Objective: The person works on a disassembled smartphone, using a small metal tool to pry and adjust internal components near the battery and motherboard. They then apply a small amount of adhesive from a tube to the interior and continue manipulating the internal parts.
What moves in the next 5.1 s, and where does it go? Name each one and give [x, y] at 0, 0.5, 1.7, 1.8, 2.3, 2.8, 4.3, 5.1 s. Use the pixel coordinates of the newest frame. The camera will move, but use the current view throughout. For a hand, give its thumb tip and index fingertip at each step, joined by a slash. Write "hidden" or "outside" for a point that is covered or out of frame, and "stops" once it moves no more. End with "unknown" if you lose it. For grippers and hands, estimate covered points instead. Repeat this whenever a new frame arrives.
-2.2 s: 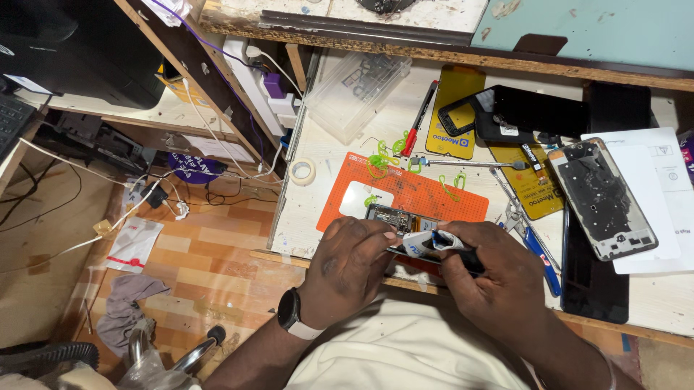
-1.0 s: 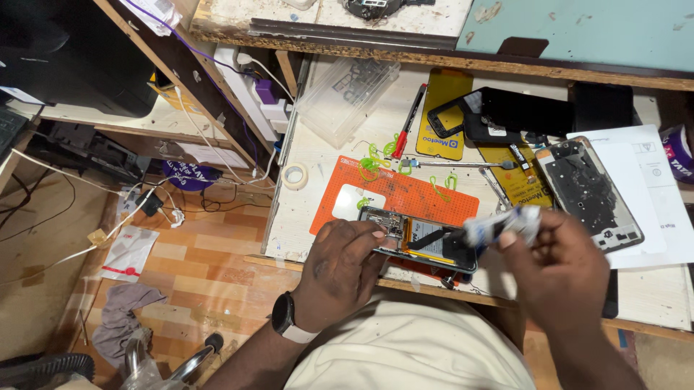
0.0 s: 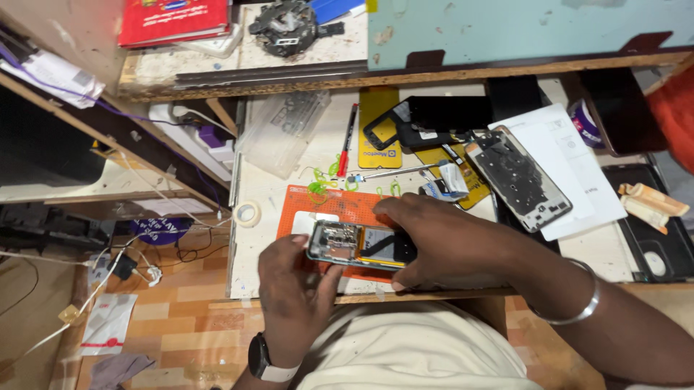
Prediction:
opened smartphone with exposed battery: [367, 245] [360, 226] [359, 225] [359, 225] [360, 224] [356, 219] [341, 179] [355, 158]
adhesive tube: [447, 184] [447, 184] [447, 184] [447, 184] [447, 184] [447, 184] [447, 184] [430, 178]
silver and black phone frame: [518, 179] [518, 179] [518, 179] [518, 179] [518, 179] [518, 179] [518, 179] [515, 207]
left hand: [337, 266]/[297, 234] [341, 256]/[294, 206] [347, 253]/[350, 223] [348, 254]/[351, 225] [350, 255]/[351, 226] [348, 245]/[351, 217] [281, 150]/[332, 146] [282, 130]/[358, 117]
right hand: [398, 290]/[376, 211] [378, 282]/[380, 198] [363, 281]/[383, 203] [361, 282]/[382, 203] [361, 279]/[382, 204] [354, 277]/[377, 200] [432, 182]/[422, 135] [441, 188]/[431, 150]

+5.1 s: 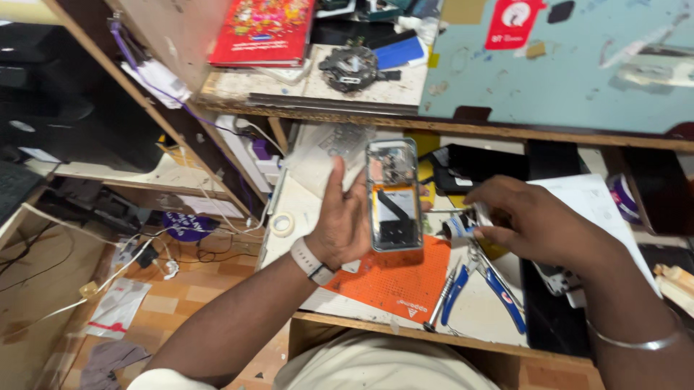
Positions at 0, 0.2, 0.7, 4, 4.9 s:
opened smartphone with exposed battery: [395, 194] [382, 190] [397, 209] [394, 210] [335, 185]
adhesive tube: [463, 225] [491, 205] stops
silver and black phone frame: [548, 269] [541, 251] hidden [555, 239] [555, 239]
blue-grey phone back cover: hidden hidden hidden outside [403, 255]
left hand: [334, 158]/[404, 157] [320, 153]/[389, 155] [350, 163]/[413, 177] [338, 162]/[406, 173] [284, 151]/[342, 152]
right hand: [473, 237]/[467, 199] [491, 217]/[483, 175] [458, 217]/[482, 168] outside [419, 281]/[427, 249]

